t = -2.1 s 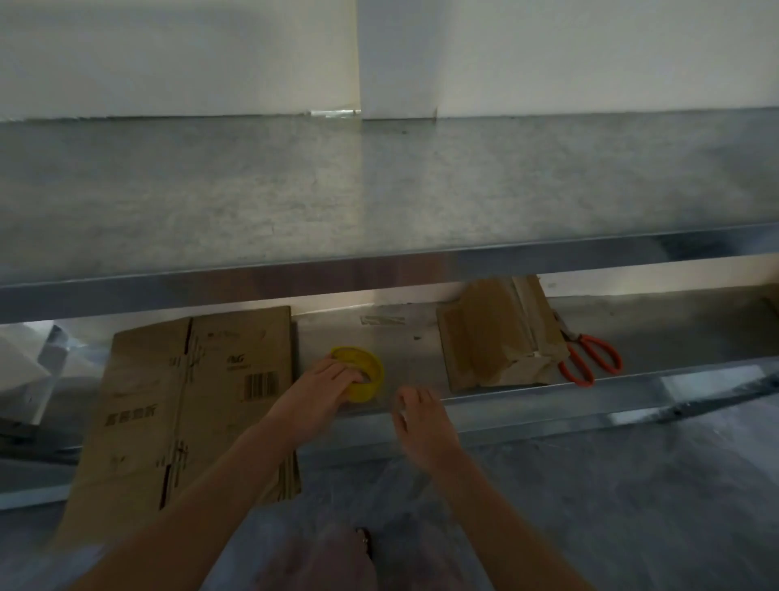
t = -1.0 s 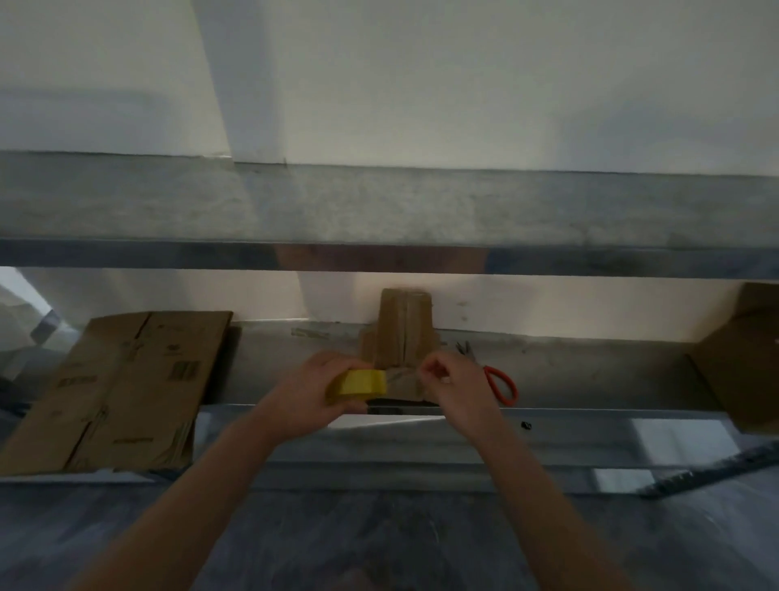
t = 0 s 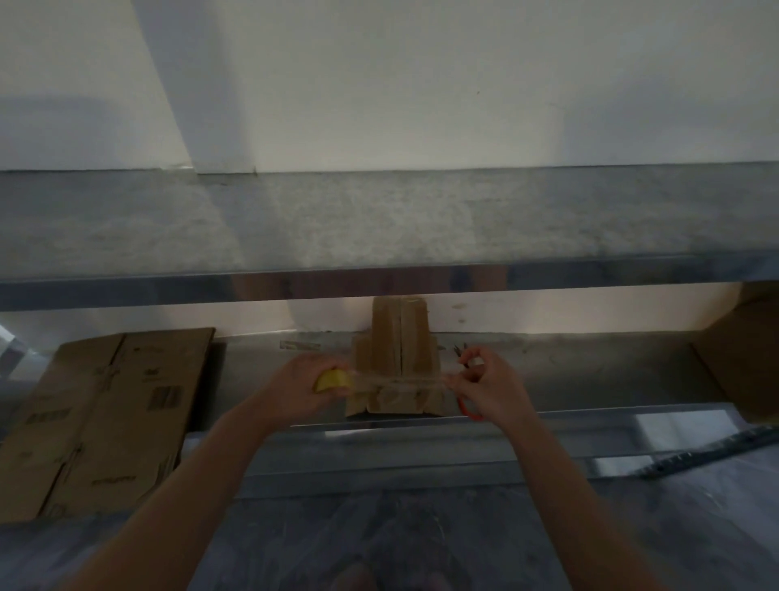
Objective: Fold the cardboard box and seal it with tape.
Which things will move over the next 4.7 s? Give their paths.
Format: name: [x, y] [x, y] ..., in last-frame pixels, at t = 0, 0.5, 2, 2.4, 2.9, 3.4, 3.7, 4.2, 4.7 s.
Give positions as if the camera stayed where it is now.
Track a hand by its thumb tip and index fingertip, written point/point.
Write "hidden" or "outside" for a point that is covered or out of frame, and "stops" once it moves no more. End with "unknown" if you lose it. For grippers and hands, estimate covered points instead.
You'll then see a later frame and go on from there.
yellow tape roll: [329, 385] [327, 389] [320, 392] [322, 385] [322, 383] [314, 389] [309, 384] stops
red-handled scissors: [469, 384] [469, 384] [469, 384] [469, 384] [469, 384] [477, 381] [482, 388] [391, 478] [348, 450]
left hand: [350, 390]/[356, 371] [352, 390]/[353, 375] [344, 392]/[351, 373] [341, 390]/[343, 374] [336, 392]/[345, 367] [329, 398]/[332, 371] [329, 393]/[331, 365] stops
right hand: [440, 375]/[456, 364] [436, 382]/[454, 374] [396, 376]/[411, 353] [394, 377]/[409, 350] [448, 380]/[450, 359] [478, 401]/[491, 383] [490, 392]/[496, 392] [374, 500]/[400, 475] [336, 459]/[341, 464]

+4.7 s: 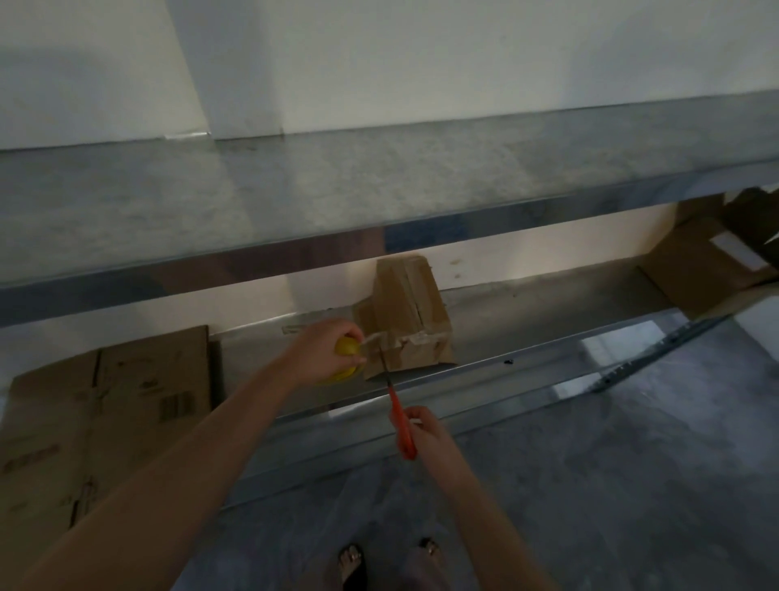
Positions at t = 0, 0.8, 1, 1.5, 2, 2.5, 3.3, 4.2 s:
yellow tape roll: [343, 356] [346, 355] [341, 355] [346, 358] [347, 362] [343, 364] [298, 374] [265, 380]
red-handled scissors: [397, 409] [399, 404] [401, 415] [510, 344] [490, 324] stops
left hand: [366, 359]/[364, 336] [369, 358]/[369, 339] [362, 362]/[362, 343] [367, 362]/[367, 342] [366, 365]/[364, 346] [364, 367]/[363, 349] [317, 379]/[315, 365] [295, 403]/[293, 372]
right hand: [390, 420]/[395, 423] [410, 420]/[402, 419] [394, 425]/[414, 428] [511, 362]/[528, 352] [497, 339]/[504, 322] [412, 358]/[432, 324] [385, 347]/[414, 319] [309, 394]/[318, 399]

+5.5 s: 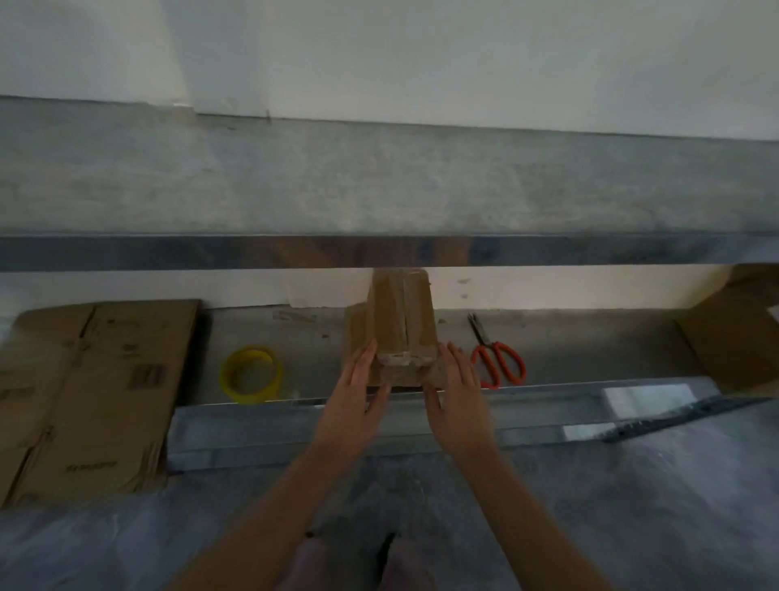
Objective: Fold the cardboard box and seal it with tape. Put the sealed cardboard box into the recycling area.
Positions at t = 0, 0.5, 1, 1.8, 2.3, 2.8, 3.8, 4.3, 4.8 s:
small cardboard box with white label: [398, 325] [395, 328] [395, 331] [395, 332] [397, 325] [396, 342] [675, 384] [704, 349] [687, 341]
left hand: [390, 380]/[374, 339] [382, 367]/[371, 340] [391, 373]/[382, 336] [399, 362]/[380, 319] [392, 380]/[371, 347] [377, 419]/[364, 359] [630, 456]/[601, 398] [763, 411]/[729, 371] [722, 379]/[700, 355]
right hand: [426, 380]/[445, 343] [410, 366]/[423, 336] [417, 380]/[425, 332] [432, 351]/[433, 339] [418, 358]/[400, 359] [383, 404]/[442, 360] [683, 458]/outside [716, 413]/[772, 387] [723, 386]/[738, 378]

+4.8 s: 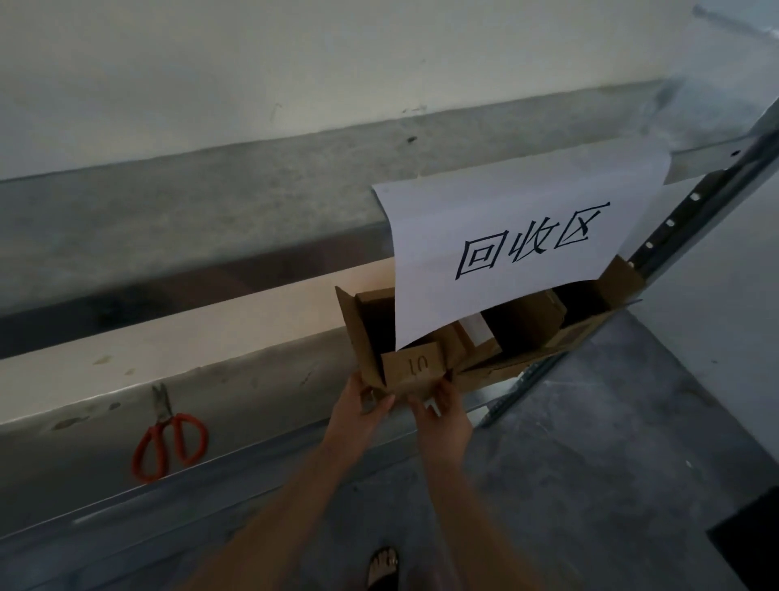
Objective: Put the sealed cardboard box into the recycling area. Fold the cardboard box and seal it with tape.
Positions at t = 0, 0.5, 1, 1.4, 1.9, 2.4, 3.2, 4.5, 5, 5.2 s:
left hand: [394, 395]/[379, 370] [329, 468]/[311, 421] outside outside outside outside outside outside outside outside
right hand: [409, 399]/[430, 382] [374, 461]/[392, 419] outside outside outside outside outside outside outside outside

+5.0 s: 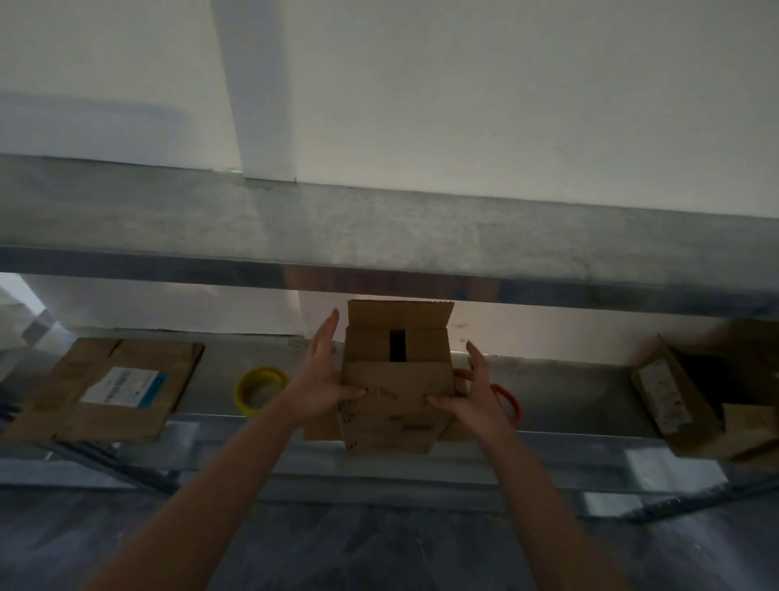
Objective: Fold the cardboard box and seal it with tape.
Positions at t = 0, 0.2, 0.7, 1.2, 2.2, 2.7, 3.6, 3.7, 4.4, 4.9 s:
yellow tape roll: [260, 391] [260, 391] [260, 391] [260, 391] [260, 391] [269, 393] [288, 408] [318, 403] [358, 354] [364, 370]
left hand: [369, 393]/[337, 310] [373, 377]/[355, 299] [378, 358]/[367, 324] [377, 371]/[364, 329] [234, 417]/[252, 392] [225, 431]/[240, 415] [296, 421]/[297, 386] [332, 407]/[329, 369] [373, 343]/[363, 327] [382, 344]/[372, 343]
right hand: [424, 399]/[462, 343] [419, 390]/[457, 310] [422, 365]/[432, 326] [421, 369]/[432, 328] [279, 457]/[305, 420] [290, 441]/[290, 429] [346, 408]/[348, 407] [382, 397]/[386, 398] [445, 345]/[446, 356] [453, 349]/[450, 355]

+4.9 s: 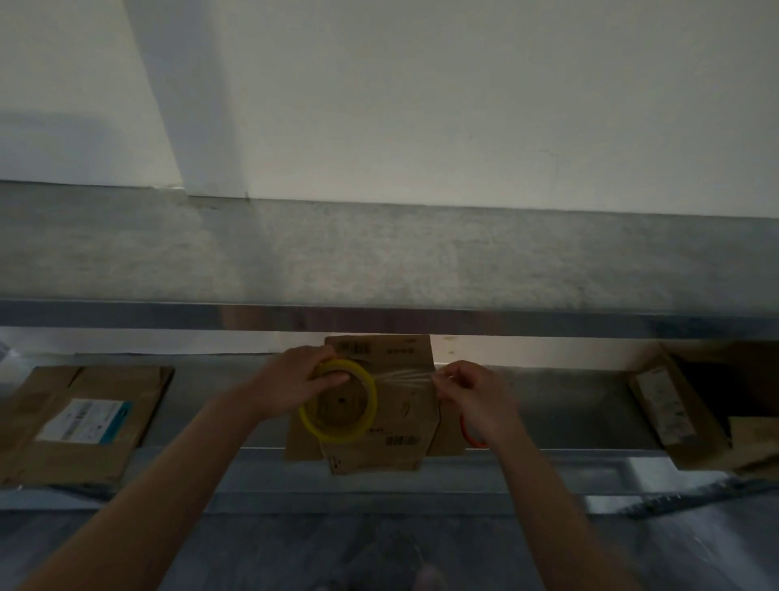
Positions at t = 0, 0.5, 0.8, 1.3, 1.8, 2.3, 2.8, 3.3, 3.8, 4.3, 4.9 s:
yellow tape roll: [338, 401] [341, 390] [340, 376] [350, 358] [345, 360] [348, 352] [359, 353] [360, 351] [357, 351] [315, 351] [272, 371]
left hand: [355, 374]/[347, 370] [345, 357]/[347, 355] [337, 340]/[335, 336] [341, 323]/[347, 339] [338, 329]/[338, 346] [368, 345]/[350, 346] [378, 348]/[369, 351] [378, 348]/[367, 345] [393, 364]/[370, 331] [335, 367]/[326, 330] [287, 379]/[290, 358]
right hand: [435, 375]/[433, 381] [441, 360]/[435, 358] [447, 342]/[449, 350] [453, 336]/[452, 342] [444, 345]/[443, 346] [439, 348]/[437, 352] [437, 370]/[434, 368] [444, 371]/[447, 353] [401, 403]/[411, 335] [401, 405]/[407, 339] [392, 401]/[402, 340]

